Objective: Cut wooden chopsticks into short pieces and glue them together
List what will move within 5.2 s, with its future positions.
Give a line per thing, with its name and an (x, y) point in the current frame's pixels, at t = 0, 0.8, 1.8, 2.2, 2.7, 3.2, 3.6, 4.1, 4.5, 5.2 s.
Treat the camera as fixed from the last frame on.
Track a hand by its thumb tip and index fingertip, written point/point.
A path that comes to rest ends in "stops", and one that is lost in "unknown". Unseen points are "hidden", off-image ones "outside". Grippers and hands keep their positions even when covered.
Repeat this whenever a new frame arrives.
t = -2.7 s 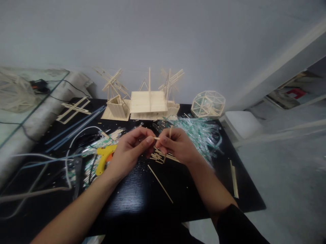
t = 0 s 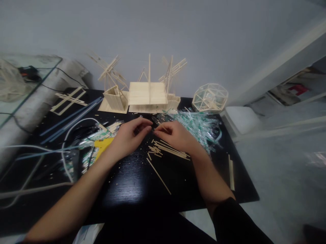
long wooden chopstick: (164, 133) (160, 126) (160, 134) (168, 131) (161, 128) (161, 138) (158, 137) stops
left hand: (151, 128)/(152, 125) (146, 123)/(145, 123) (148, 125)/(148, 129) (136, 116)/(135, 120) (141, 120)/(142, 127) (147, 126)/(146, 123) (144, 122)/(146, 125) (148, 126)/(144, 128) (142, 120)/(143, 128) (146, 122)/(142, 130)
right hand: (154, 133)/(154, 136) (156, 125)/(149, 129) (155, 131)/(150, 135) (162, 122)/(159, 124) (158, 123)/(152, 126) (151, 131)/(150, 138) (149, 130)/(148, 138) (149, 131)/(149, 139) (148, 131)/(145, 136) (150, 129)/(147, 134)

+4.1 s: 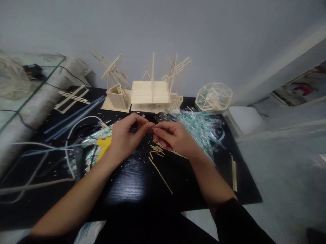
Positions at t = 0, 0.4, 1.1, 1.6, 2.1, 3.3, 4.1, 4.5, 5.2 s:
long wooden chopstick: (162, 137) (160, 137) (161, 136) (159, 127) (162, 127) (158, 130) (161, 131) (159, 135) (150, 133)
short chopstick piece: (150, 126) (149, 126) (151, 125) (152, 117) (155, 117) (151, 123) (152, 121) (150, 125) (145, 128)
left hand: (152, 125)/(147, 127) (146, 119)/(146, 127) (149, 121)/(145, 129) (144, 118)/(142, 126) (147, 121)/(145, 119) (147, 124)/(148, 126) (147, 119)/(149, 118) (146, 121)/(147, 123) (140, 116)/(140, 127)
right hand: (153, 130)/(152, 138) (152, 131)/(148, 135) (153, 128)/(150, 133) (157, 123)/(153, 124) (158, 122)/(154, 123) (155, 127)/(153, 132) (155, 126)/(152, 130) (152, 129)/(149, 132) (147, 132)/(145, 134)

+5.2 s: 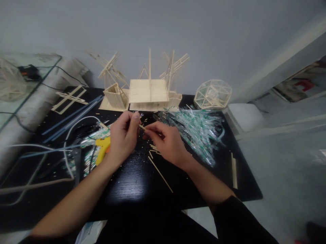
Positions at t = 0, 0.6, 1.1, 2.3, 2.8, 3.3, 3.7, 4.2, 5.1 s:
long wooden chopstick: (148, 132) (158, 134) (157, 133) (170, 181) (163, 178) (158, 169) (157, 167) (159, 163) (166, 167)
long wooden chopstick: (160, 175) (160, 175) (160, 175) (160, 175) (161, 176) (158, 171) (157, 168) (158, 165) (166, 169)
short chopstick piece: (142, 127) (145, 125) (148, 123) hidden hidden hidden hidden hidden hidden
left hand: (138, 115)/(137, 126) (146, 120)/(145, 125) (145, 119)/(146, 128) (157, 186)/(165, 178) (154, 187)/(162, 177) (155, 177)/(156, 158) (152, 177)/(154, 160) (144, 165)/(146, 159) (146, 170)/(146, 171)
right hand: (145, 131)/(143, 133) (150, 125)/(148, 130) (151, 126)/(149, 132) (163, 165)/(161, 158) (157, 163)/(156, 159) (162, 179)/(156, 175) (161, 177)/(154, 172) (164, 170)/(156, 167) (156, 169)/(152, 170)

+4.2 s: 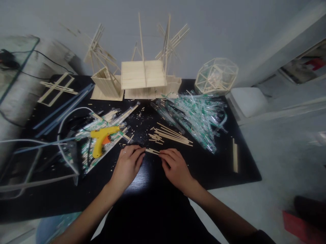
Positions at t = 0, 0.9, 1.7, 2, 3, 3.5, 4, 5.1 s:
long wooden chopstick: (158, 152) (165, 155) stops
long wooden chopstick: (156, 154) (165, 157) (167, 156) (166, 156) (165, 158) (165, 157) (165, 158) (168, 158)
left hand: (143, 154)/(145, 149) (146, 159)/(145, 160) (146, 158)/(149, 156) (146, 158)/(149, 156) (145, 157)/(147, 155) (146, 157)/(148, 157) (99, 141)/(94, 142) unknown
right hand: (163, 158)/(156, 156) (156, 158)/(152, 159) stops

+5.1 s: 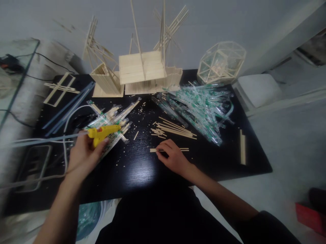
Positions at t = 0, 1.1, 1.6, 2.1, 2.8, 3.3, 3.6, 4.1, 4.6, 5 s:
yellow hot glue gun: hidden (99, 137) (92, 133) (109, 140) (128, 148) (129, 148) (130, 139) (138, 140) stops

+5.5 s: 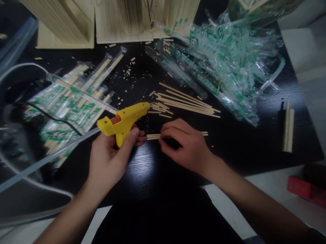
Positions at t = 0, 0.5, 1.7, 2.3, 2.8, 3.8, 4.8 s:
yellow hot glue gun: (123, 121) (123, 122) (130, 124) (96, 143) (101, 142) (112, 140) (121, 141)
left hand: (139, 129)/(138, 130) (141, 132)/(137, 130) (149, 139)/(139, 132) (108, 148)/(99, 140) unknown
right hand: (163, 137)/(161, 142) (162, 138)/(156, 139) (158, 138)/(154, 138) (159, 138)/(154, 137) (159, 138)/(154, 138) (160, 138)/(155, 129) (164, 139)/(156, 127)

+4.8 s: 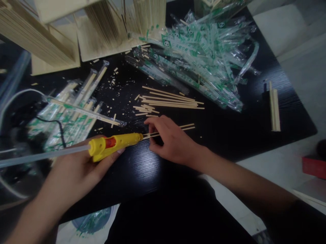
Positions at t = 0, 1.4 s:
left hand: (118, 151)/(118, 146) (117, 154)/(112, 150)

